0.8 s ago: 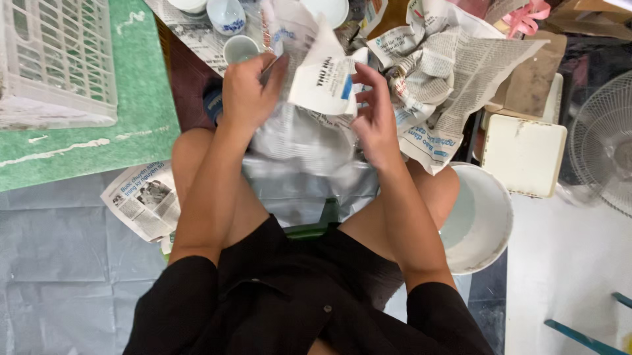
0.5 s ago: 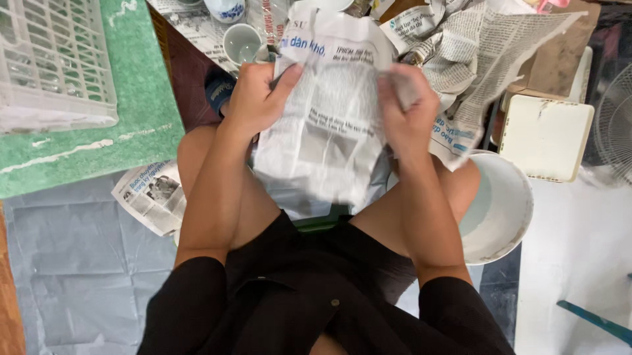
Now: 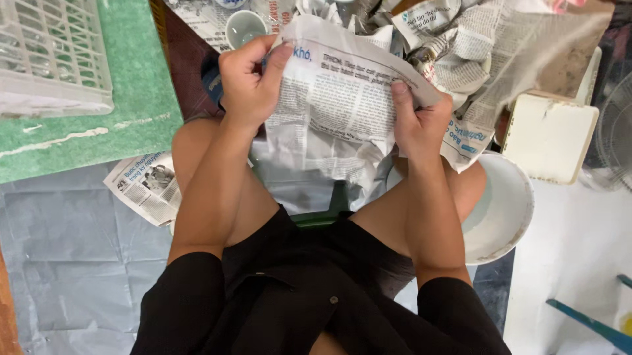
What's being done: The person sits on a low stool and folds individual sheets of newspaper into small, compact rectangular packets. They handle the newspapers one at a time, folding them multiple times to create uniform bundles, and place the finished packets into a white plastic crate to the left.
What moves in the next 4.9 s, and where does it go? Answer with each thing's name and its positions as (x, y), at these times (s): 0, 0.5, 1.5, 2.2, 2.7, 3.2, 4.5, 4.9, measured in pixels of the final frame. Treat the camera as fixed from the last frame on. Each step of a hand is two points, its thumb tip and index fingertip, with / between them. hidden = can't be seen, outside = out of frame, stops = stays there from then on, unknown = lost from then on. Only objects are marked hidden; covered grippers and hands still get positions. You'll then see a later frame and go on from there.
newspaper sheet with red masthead: (336, 99) (337, 97) (330, 107) (319, 94) (335, 129) (339, 113) (357, 81) (352, 85)
left hand: (293, 48)/(290, 43) (300, 59)/(299, 50) (260, 76)/(278, 75) (241, 69)/(258, 30) (333, 106)/(329, 98) (291, 86)/(289, 81) (324, 84)/(327, 77) (313, 82)/(314, 72)
right hand: (397, 83)/(396, 83) (388, 87)/(391, 79) (443, 66)/(427, 65) (372, 102)/(388, 91) (360, 103)/(360, 94) (407, 79)/(402, 76) (375, 95)/(375, 81) (374, 93)/(374, 82)

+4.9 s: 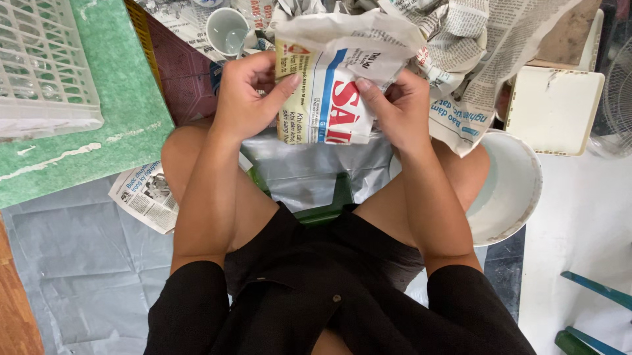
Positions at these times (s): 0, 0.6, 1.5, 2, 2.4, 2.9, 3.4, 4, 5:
newspaper sheet with red masthead: (338, 79) (343, 109) (334, 112) (331, 101) (328, 112) (326, 110) (339, 118) (337, 124) (340, 100)
left hand: (296, 80)/(297, 69) (295, 87)/(301, 82) (281, 88)/(293, 93) (271, 90)/(290, 83) (327, 105)/(322, 91) (306, 88)/(304, 83) (316, 103)/(314, 101) (334, 123)/(329, 118) (298, 86)/(316, 90)
right hand: (361, 84)/(361, 73) (366, 100)/(380, 79) (368, 88)/(373, 81) (360, 81)/(361, 69) (337, 104)/(340, 84) (344, 100)/(359, 99) (374, 75)/(369, 72) (345, 95)/(357, 67) (391, 80)/(372, 62)

